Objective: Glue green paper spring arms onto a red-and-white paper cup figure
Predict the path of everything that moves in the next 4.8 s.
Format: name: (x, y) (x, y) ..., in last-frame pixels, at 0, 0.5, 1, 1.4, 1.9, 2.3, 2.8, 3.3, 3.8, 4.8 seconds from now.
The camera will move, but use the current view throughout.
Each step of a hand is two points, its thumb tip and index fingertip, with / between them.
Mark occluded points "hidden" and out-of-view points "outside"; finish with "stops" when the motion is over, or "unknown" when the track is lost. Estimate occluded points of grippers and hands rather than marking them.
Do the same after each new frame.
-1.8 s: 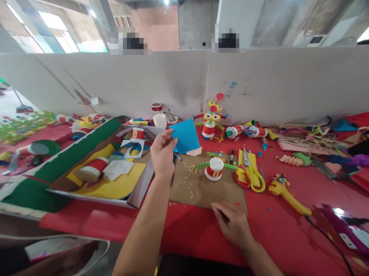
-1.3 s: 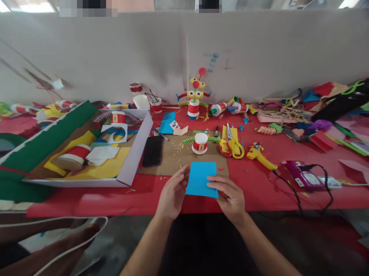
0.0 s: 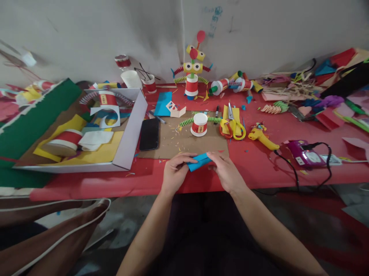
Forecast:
blue paper square: (199, 162) (200, 159) (202, 160) (199, 160) (200, 157) (198, 157) (198, 153) (196, 146) (197, 144) (199, 144)
left hand: (190, 165)/(198, 162) (192, 158)/(191, 162) (191, 156)/(190, 158) (191, 158)/(189, 159) (189, 155)/(190, 158) (190, 155)/(189, 156) (192, 149)/(191, 153) (192, 146)/(190, 147) stops
right hand: (208, 152)/(205, 156) (211, 155)/(206, 162) (211, 160)/(205, 164) (208, 161)/(204, 166) (207, 158)/(203, 162) (207, 158)/(203, 162) (207, 152)/(207, 154) (204, 147)/(204, 146) (207, 144)/(208, 141) (206, 144)/(208, 142)

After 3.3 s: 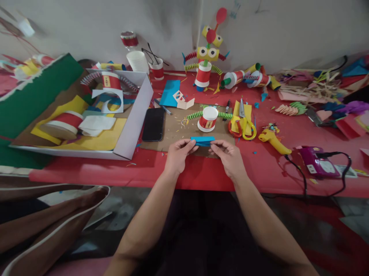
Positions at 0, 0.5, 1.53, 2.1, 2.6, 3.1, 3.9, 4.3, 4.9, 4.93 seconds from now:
right hand: (211, 144)/(211, 143) (215, 141)/(215, 138) (214, 141)/(216, 139) (214, 142)/(220, 136) (213, 142)/(220, 138) (213, 143)/(220, 138) (237, 133)/(239, 130) (246, 137)/(246, 135) (240, 126)/(243, 120) (241, 125)/(244, 120)

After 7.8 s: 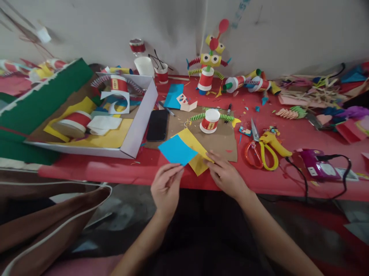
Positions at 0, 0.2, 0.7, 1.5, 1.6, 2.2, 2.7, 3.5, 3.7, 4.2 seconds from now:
blue paper square: (177, 150) (196, 152) (198, 154) (198, 156) (199, 155) (209, 151) (210, 150) (210, 150) (210, 150) (208, 146)
yellow paper strip: (195, 151) (186, 140) (186, 142) (187, 142) (184, 144) (189, 147) stops
yellow hot glue gun: (274, 143) (274, 143) (274, 143) (274, 143) (274, 143) (274, 143) (272, 140) (264, 156) (261, 158) (252, 156)
left hand: (180, 171)/(182, 167) (196, 171)/(203, 169) (202, 172)/(206, 171) (196, 175)/(201, 169) (199, 174)/(203, 167) (203, 160)/(210, 155) (211, 160)/(210, 156) (212, 160)/(210, 155) (211, 159)/(211, 156) (207, 154)/(209, 153)
right hand: (212, 168)/(202, 162) (213, 167)/(213, 152) (214, 166)/(206, 162) (213, 160)/(211, 158) (215, 155)/(211, 152) (226, 155)/(217, 150) (272, 146)/(275, 144) (255, 164)/(252, 169) (253, 165)/(249, 170) (253, 158)/(246, 171)

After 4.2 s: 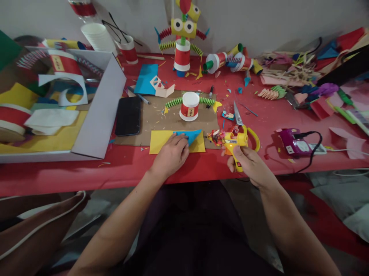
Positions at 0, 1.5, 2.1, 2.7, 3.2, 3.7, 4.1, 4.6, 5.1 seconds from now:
yellow hot glue gun: (234, 143) (226, 153) (221, 134) (219, 132) (224, 141) (247, 129) (259, 123) (259, 128) (259, 128)
left hand: (187, 146)/(190, 145) (185, 145)/(188, 148) (184, 146)/(188, 147) (184, 145)/(188, 147) (185, 145)/(188, 147) (192, 151)/(191, 146) stops
right hand: (233, 145)/(228, 159) (225, 160)/(231, 171) (218, 139)/(223, 151) (219, 140)/(227, 151) (223, 145)/(230, 157) unknown

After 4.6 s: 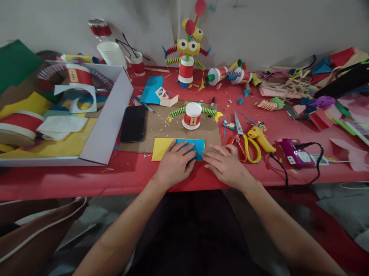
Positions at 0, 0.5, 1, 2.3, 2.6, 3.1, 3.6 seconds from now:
blue paper square: (193, 149) (193, 149) (193, 149) (192, 158) (188, 177) (122, 158) (174, 155)
yellow paper strip: (167, 148) (167, 148) (167, 148) (165, 176) (165, 206) (158, 171) (193, 152)
left hand: (194, 160)/(197, 155) (194, 160)/(198, 156) (191, 156)/(194, 154) (190, 150)/(190, 147) (189, 166)/(194, 157) (122, 166)/(114, 166) (175, 165)/(171, 163)
right hand: (207, 165)/(201, 158) (203, 155)/(201, 151) (203, 155)/(201, 150) (216, 173)/(211, 170) (219, 155)/(210, 144) (240, 133)/(238, 135) (264, 137)/(266, 129)

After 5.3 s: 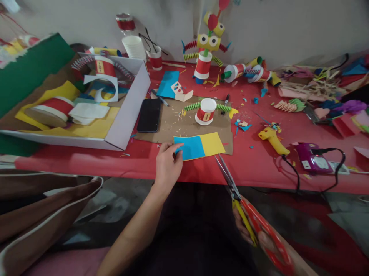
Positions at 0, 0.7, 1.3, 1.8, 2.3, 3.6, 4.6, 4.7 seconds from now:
blue paper square: (190, 148) (191, 156) (191, 156) (191, 157) (192, 165) (187, 155) (180, 151) (177, 148)
yellow paper strip: (209, 144) (213, 151) (213, 152) (213, 153) (215, 161) (189, 157) (182, 153) (179, 150)
scissors with red and yellow handles: hidden (223, 196) (222, 197) (220, 198) (219, 199) (238, 192) (222, 190) (219, 197)
left hand: (180, 151)/(184, 144) (186, 161)/(183, 150) (186, 161)/(183, 149) (186, 162)/(183, 150) (186, 170)/(184, 158) (180, 152)/(171, 133) (184, 154)/(183, 152) (182, 150)/(180, 148)

